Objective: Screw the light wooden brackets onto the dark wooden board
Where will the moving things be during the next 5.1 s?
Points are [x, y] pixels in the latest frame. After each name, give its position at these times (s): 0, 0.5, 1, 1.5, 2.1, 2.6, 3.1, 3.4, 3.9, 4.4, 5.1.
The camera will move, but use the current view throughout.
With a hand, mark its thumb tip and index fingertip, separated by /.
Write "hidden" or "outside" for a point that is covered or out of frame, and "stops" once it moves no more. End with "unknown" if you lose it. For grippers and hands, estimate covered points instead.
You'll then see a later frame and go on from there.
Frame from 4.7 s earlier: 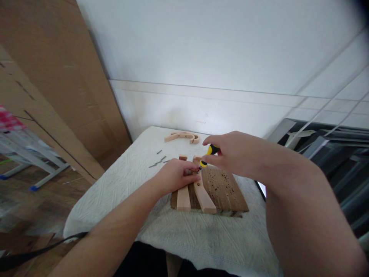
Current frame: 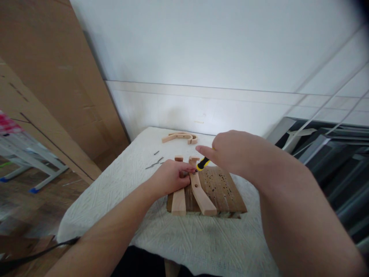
right hand: [199, 148]/[214, 155] [197, 148]/[212, 155] [203, 148]/[215, 157] [209, 158]/[212, 161] [203, 164]/[206, 167] [204, 157]/[208, 159] [201, 152]/[206, 159] [200, 157]/[215, 163] [207, 160]/[214, 165] [209, 161]/[212, 161] [207, 157]/[204, 159]

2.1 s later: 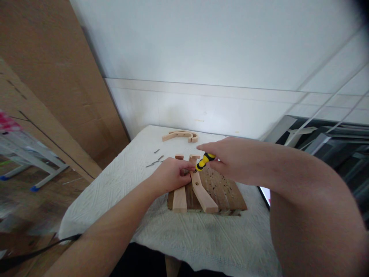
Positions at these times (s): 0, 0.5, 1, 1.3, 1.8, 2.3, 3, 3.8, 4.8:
yellow and black screwdriver: [204, 161] [203, 156] [203, 159] [203, 161] [205, 159] [205, 160] [202, 156] [249, 138] [223, 148]
left hand: [188, 177]/[197, 172] [188, 177]/[197, 172] [188, 178]/[198, 174] [188, 179]/[197, 172] [188, 179]/[197, 171] [188, 179]/[196, 171] [188, 179]/[197, 173] [183, 172]/[194, 170] [185, 161]/[188, 161]
right hand: [203, 162]/[206, 165] [205, 155]/[208, 157] [202, 150]/[207, 157] [201, 154]/[215, 161] [207, 158]/[215, 163] [209, 159]/[212, 159] [207, 155]/[205, 157] [254, 146]/[252, 140] [225, 149]/[223, 146]

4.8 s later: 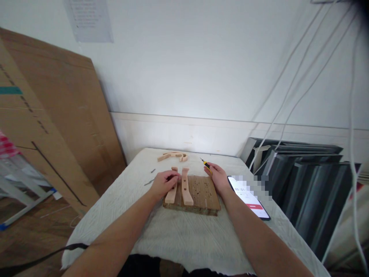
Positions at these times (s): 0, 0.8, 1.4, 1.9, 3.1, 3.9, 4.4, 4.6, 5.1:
left hand: [177, 177]/[180, 177] [169, 173]/[172, 174] [157, 179]/[157, 180] [160, 176]/[160, 178] [187, 159]/[189, 153] [186, 189]/[189, 190] stops

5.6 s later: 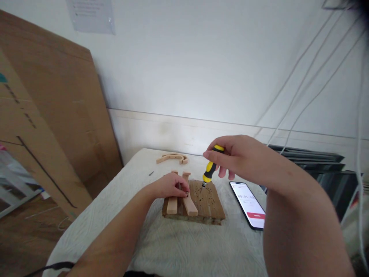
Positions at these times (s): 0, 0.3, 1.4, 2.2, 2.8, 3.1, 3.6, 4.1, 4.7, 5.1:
yellow and black screwdriver: [210, 168] [200, 172] [195, 178] [195, 181] [191, 175] [191, 173] [193, 174] [193, 176] [191, 174] [195, 176]
right hand: [203, 156]/[207, 163] [192, 166]/[196, 172] [190, 175]/[198, 179] [192, 173]/[190, 175] [190, 166]/[180, 168] [184, 162]/[189, 165] [196, 167]/[191, 168] [188, 160]/[199, 166] [194, 167]/[179, 164] [190, 164]/[200, 167]

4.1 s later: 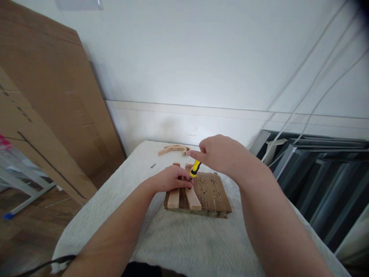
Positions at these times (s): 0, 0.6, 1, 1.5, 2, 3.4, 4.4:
right hand: [189, 150]/[202, 156] [196, 157]/[179, 155] [192, 154]/[203, 158] [193, 159]/[207, 165] [200, 162]/[190, 160] [204, 163]/[210, 170] [199, 155]/[198, 158]

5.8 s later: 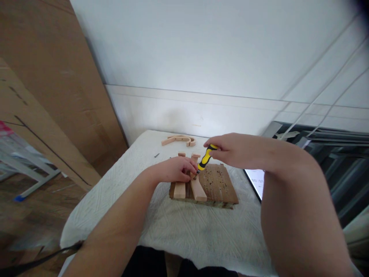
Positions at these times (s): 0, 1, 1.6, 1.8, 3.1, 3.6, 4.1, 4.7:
right hand: [206, 152]/[208, 158] [205, 153]/[203, 156] [201, 153]/[207, 157] [203, 154]/[211, 158] [202, 149]/[208, 157] [204, 147]/[213, 153] [202, 150]/[216, 156] [198, 150]/[213, 153]

